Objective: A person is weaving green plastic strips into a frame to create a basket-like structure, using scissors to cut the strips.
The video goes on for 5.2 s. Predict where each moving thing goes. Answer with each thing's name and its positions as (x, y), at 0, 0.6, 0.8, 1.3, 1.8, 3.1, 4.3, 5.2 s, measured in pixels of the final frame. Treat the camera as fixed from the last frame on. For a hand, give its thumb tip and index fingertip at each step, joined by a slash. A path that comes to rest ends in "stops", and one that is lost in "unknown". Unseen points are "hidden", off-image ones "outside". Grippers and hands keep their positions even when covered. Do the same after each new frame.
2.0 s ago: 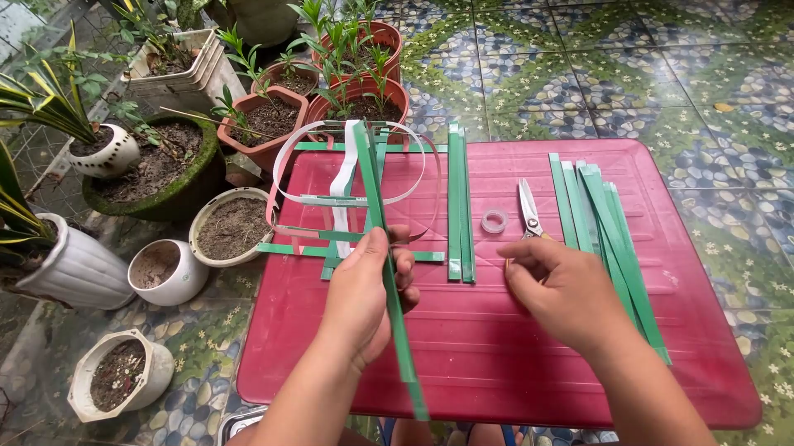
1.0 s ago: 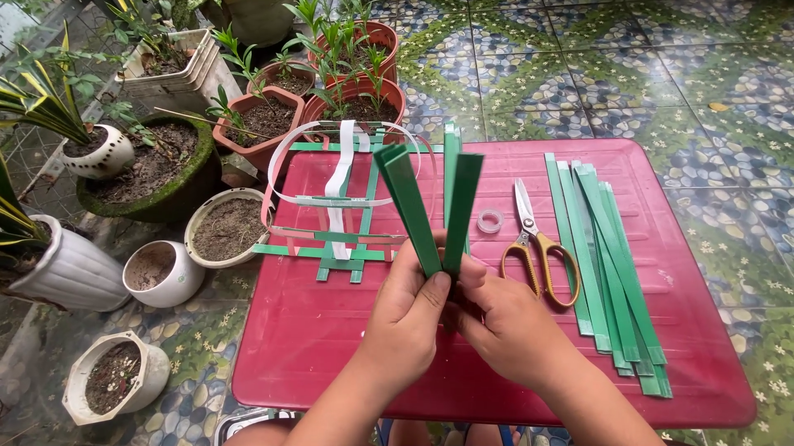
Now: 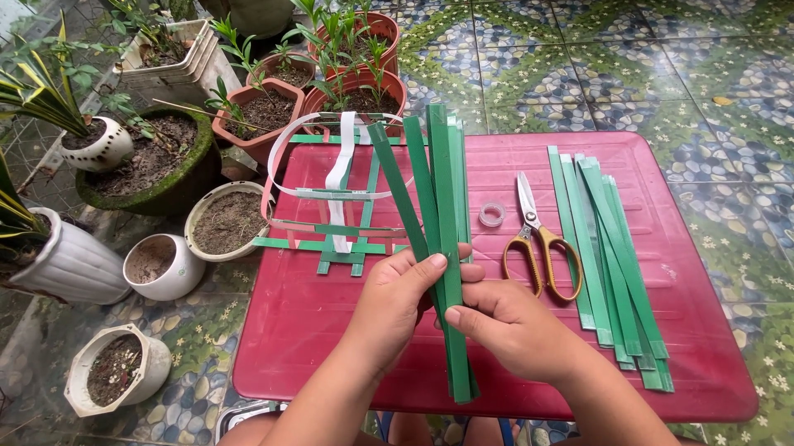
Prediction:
small bunch of taped green strips: (444, 258) (427, 259) (423, 260) (420, 253) (417, 248) (419, 248) (456, 272) (479, 228)
left hand: (444, 257)/(466, 251) (438, 249)/(446, 235) (430, 246)/(443, 237) (433, 246)/(423, 261) (434, 247)/(440, 249) (409, 253)/(428, 245) (483, 291)/(492, 284) (473, 281)/(466, 260)
right hand: (449, 313)/(464, 337) (448, 292)/(454, 326) (444, 296)/(460, 326) (448, 289)/(445, 320) (453, 283)/(458, 301) (449, 281)/(437, 306) (443, 300)/(431, 290) (496, 285)/(482, 282)

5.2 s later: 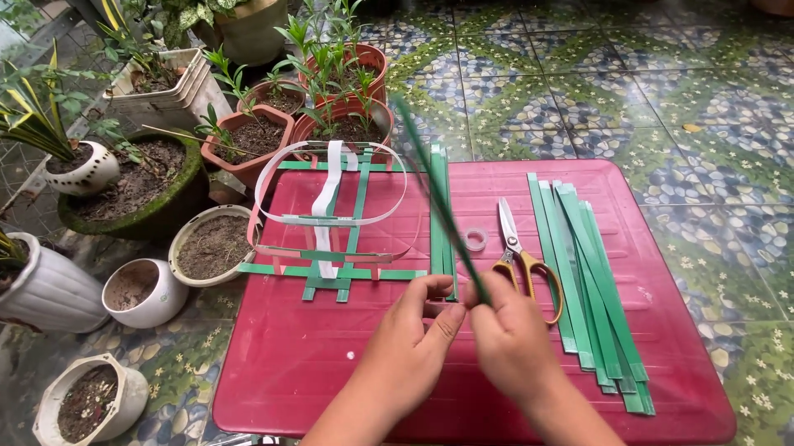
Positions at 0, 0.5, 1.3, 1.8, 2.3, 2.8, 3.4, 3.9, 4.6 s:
small bunch of taped green strips: (464, 254) (503, 229) (417, 277) (632, 241) (613, 241) (569, 244) (572, 249) (589, 244) (587, 257)
gold-handled scissors: (515, 256) (515, 256) (515, 256) (515, 256) (531, 250) (520, 287) (478, 300) (453, 296) (574, 245)
small clear tape roll: (474, 240) (474, 240) (474, 240) (474, 240) (474, 240) (474, 240) (474, 240) (474, 240) (474, 283)
large bundle of green strips: (587, 287) (587, 287) (587, 287) (587, 287) (587, 287) (583, 288) (501, 291) stops
left hand: (459, 307)/(453, 286) (450, 298)/(447, 276) (448, 293)/(451, 280) (520, 349)/(505, 310) (566, 315)/(523, 244) (552, 362)/(508, 274) (499, 381)/(467, 292) (475, 373)/(443, 293) (488, 257)/(489, 232)
right hand: (482, 310)/(468, 307) (532, 284)/(518, 297) (445, 314)/(429, 316) (635, 272)/(629, 282) (625, 267)/(629, 270) (601, 267)/(590, 278) (583, 271)/(579, 266) (602, 262)/(627, 240) (578, 251)/(573, 256)

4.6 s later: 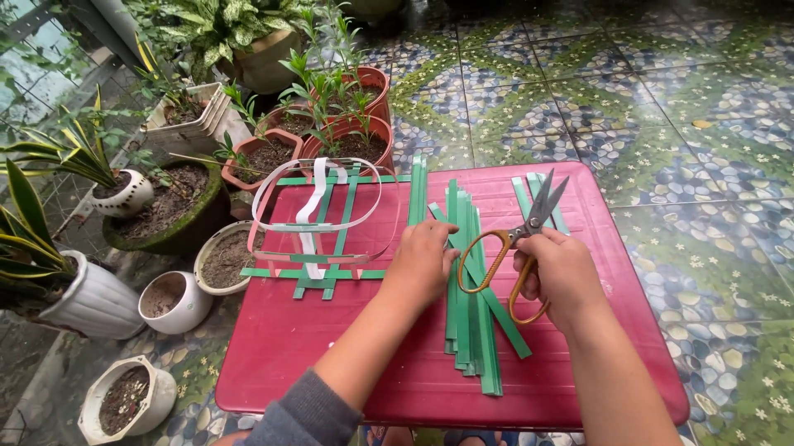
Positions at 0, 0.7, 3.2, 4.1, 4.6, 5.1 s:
gold-handled scissors: (521, 238) (446, 271) hidden hidden hidden hidden
small clear tape roll: (432, 274) (409, 334) hidden hidden hidden hidden
large bundle of green strips: (473, 287) (473, 287) (473, 287) (473, 287) (485, 275) (498, 275)
left hand: (453, 253)/(454, 230) (407, 284)/(440, 310) (141, 422)/(146, 403) (314, 273)/(325, 271) (355, 300)/(363, 297) (379, 312)/(383, 304)
right hand: (523, 242)/(520, 247) (439, 259)/(432, 264) outside/(567, 435) (414, 303)/(484, 274) (472, 299)/(495, 276) (492, 309)/(501, 298)

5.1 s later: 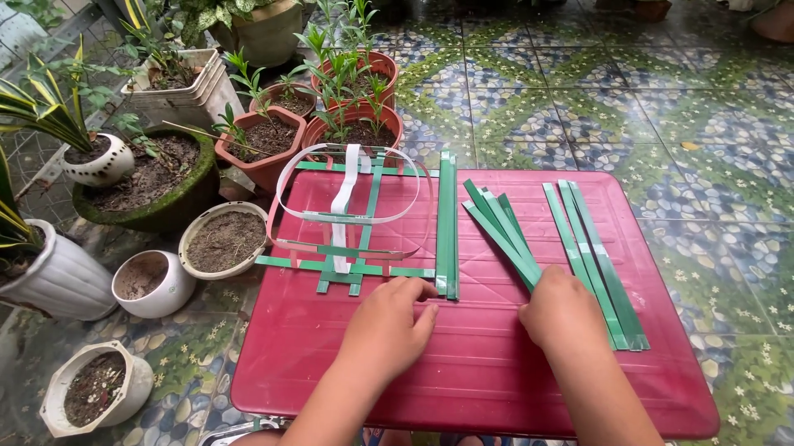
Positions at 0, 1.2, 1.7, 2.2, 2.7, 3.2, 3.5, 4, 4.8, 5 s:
large bundle of green strips: (533, 275) (615, 236) (703, 230) (565, 245) (572, 266) (521, 275) (526, 273) (517, 269) stops
thin stack of green strips: (447, 225) (450, 216) (519, 251) (548, 246) stops
left hand: (433, 307)/(434, 299) (470, 254)/(467, 241) (533, 293)/(534, 285) (514, 297)/(514, 280) (354, 251)/(366, 244) (299, 272)/(283, 267) (327, 258)/(316, 242) (325, 275)/(300, 275) (353, 289)/(299, 273) (353, 292)/(299, 276)
right hand: (539, 310)/(546, 299) (611, 258)/(596, 263) (681, 223)/(671, 251) (550, 240)/(552, 273) (527, 249)/(523, 270) (505, 280)/(519, 280) (513, 284)/(536, 294) (513, 281)/(533, 296) (519, 274)/(532, 269) (523, 272)/(536, 267)

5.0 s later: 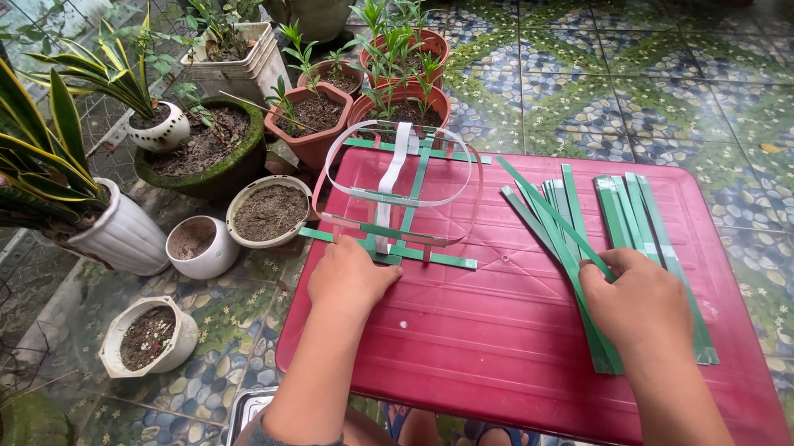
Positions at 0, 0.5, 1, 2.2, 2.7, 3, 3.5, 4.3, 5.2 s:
woven strip basket frame: (398, 198) (398, 196) (410, 180) (423, 210) (432, 213) (434, 216) (439, 233) (433, 241) (440, 242)
single green plastic strip: (576, 238) (579, 234) (595, 235) (584, 273) (544, 280) (581, 276) (638, 290) (547, 282) (480, 274)
left hand: (401, 270)/(348, 248) (400, 270)/(347, 256) (378, 234)/(369, 234) (381, 257)/(391, 238) (390, 255)/(401, 246) (395, 255)/(403, 248) (414, 289)/(400, 291) (336, 229)/(338, 255) (356, 235)/(364, 244)
right hand: (589, 265)/(601, 261) (590, 259)/(601, 258) (602, 259)/(605, 263) (668, 294)/(662, 321) (595, 282)/(595, 310) (643, 286)/(637, 310) (705, 309)/(706, 330) (612, 308)/(595, 300) (562, 268)/(558, 261)

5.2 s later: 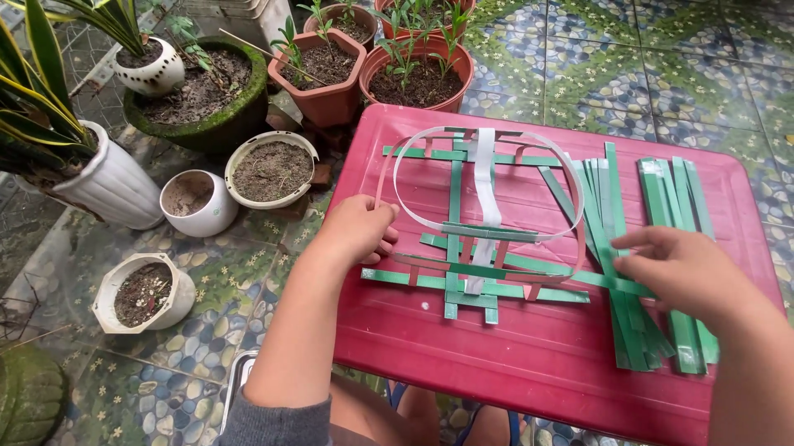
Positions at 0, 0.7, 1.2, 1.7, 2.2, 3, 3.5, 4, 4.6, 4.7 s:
woven strip basket frame: (479, 223) (457, 234) (462, 220) (464, 221) stops
single green plastic strip: (533, 265) (489, 257) (491, 244) (479, 243) stops
single green plastic strip: hidden hidden hidden (611, 253) (688, 221) (677, 231) (512, 219) (248, 169) (204, 203) (220, 221)
left hand: (388, 209)/(394, 219) (361, 218)/(374, 201) (375, 212)/(374, 204) (379, 205)/(366, 196) (375, 206)/(363, 195) (407, 184)/(412, 214) (349, 173)/(348, 188) (144, 203)/(146, 197) (79, 224)/(96, 229) (94, 231)/(107, 234)
right hand: (618, 262)/(609, 253) (581, 283)/(571, 257) (586, 260)/(581, 239) (609, 266)/(625, 260) (680, 237)/(677, 236) (687, 230)/(677, 220) (614, 245)/(583, 225) (688, 230)/(664, 218) (569, 287)/(596, 261) (585, 289)/(608, 266)

